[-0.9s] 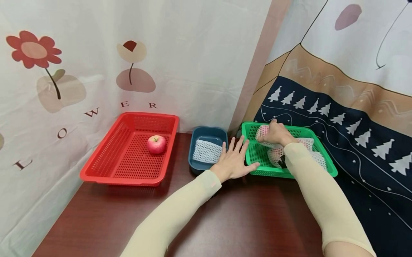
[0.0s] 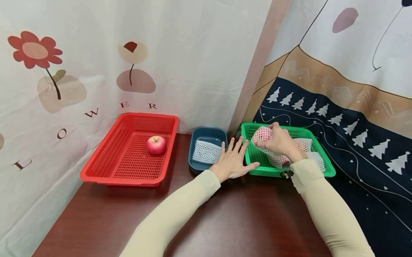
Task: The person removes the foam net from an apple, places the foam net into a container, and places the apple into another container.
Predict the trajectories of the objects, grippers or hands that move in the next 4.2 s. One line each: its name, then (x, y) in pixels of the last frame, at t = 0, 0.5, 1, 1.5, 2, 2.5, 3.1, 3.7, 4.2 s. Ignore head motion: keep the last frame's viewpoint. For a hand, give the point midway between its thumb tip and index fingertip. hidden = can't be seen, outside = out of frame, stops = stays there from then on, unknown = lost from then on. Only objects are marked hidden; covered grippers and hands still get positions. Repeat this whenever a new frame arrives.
red-yellow apple: (263, 137) (259, 142) (255, 147) (246, 156) (236, 169) (228, 183) (221, 192) stops
white foam net: (263, 138) (259, 144) (255, 149) (246, 159) (237, 172) (229, 185) (221, 193) stops
left hand: (248, 152) (241, 156) (232, 162) (219, 167) (213, 172) (206, 179) (201, 185) stops
right hand: (258, 135) (254, 138) (248, 144) (239, 154) (229, 168) (220, 182) (212, 191) (216, 185) (215, 191)

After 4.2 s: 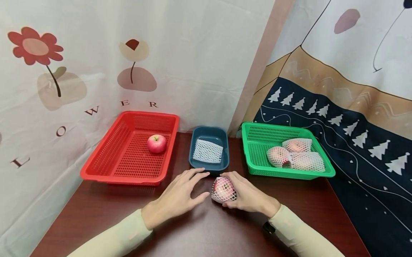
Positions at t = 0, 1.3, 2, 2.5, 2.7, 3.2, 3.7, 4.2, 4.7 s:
red-yellow apple: (223, 189) (222, 183) (219, 184) (218, 184) (217, 184) (213, 182) (208, 177) (206, 175) (206, 174)
white foam net: (224, 190) (223, 184) (223, 184) (222, 184) (222, 185) (222, 183) (221, 177) (221, 175) (223, 173)
left hand: (203, 184) (208, 183) (211, 186) (210, 185) (210, 185) (208, 184) (205, 180) (204, 178) (203, 177)
right hand: (216, 190) (213, 183) (212, 181) (211, 180) (211, 180) (210, 180) (216, 177) (221, 175) (223, 174)

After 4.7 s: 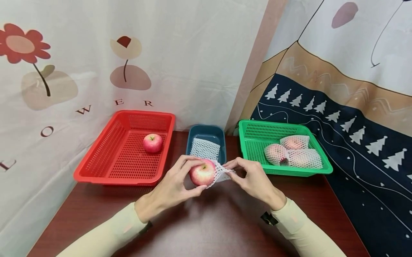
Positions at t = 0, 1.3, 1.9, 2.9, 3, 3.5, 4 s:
red-yellow apple: (203, 173) (195, 171) stops
white foam net: (220, 173) (223, 163) (217, 149) (206, 131) (205, 131) (202, 132) (201, 139)
right hand: (220, 173) (225, 159) (218, 143) (207, 127) (206, 127) (203, 129) (198, 144)

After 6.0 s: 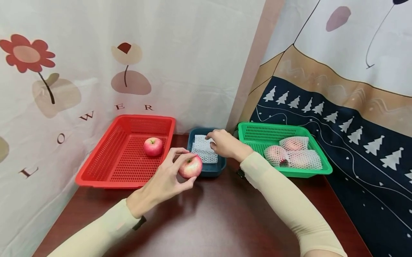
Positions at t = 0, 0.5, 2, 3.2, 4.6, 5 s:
red-yellow apple: (190, 166) (186, 163) (160, 149) (154, 153) (149, 166) (149, 167)
left hand: (190, 168) (186, 165) (158, 149) (153, 154) (152, 162) (153, 154)
right hand: (202, 141) (206, 143) (232, 138) (252, 134) (261, 135) (261, 136)

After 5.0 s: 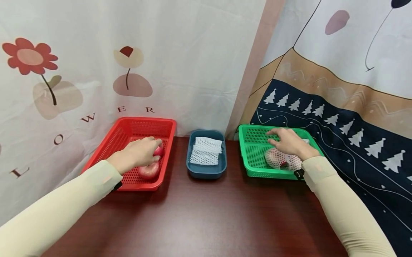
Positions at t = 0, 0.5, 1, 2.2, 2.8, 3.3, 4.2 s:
left hand: (154, 155) (165, 145) (180, 144) (215, 150) (233, 155) (244, 157) (247, 156)
right hand: (262, 138) (263, 143) (264, 148) (262, 155) (261, 157) (262, 157) (264, 160)

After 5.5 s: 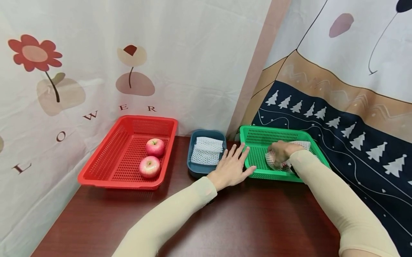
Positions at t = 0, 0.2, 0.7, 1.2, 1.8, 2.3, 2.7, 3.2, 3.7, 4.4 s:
apple wrapped in white foam net: (276, 158) (276, 159) (274, 156) (273, 152) (270, 147) (268, 146) (266, 148) (263, 150) (259, 152) (250, 156)
right hand: (268, 159) (268, 158) (266, 156) (264, 152) (260, 147) (258, 146) (257, 148) (254, 150) (251, 152) (243, 155)

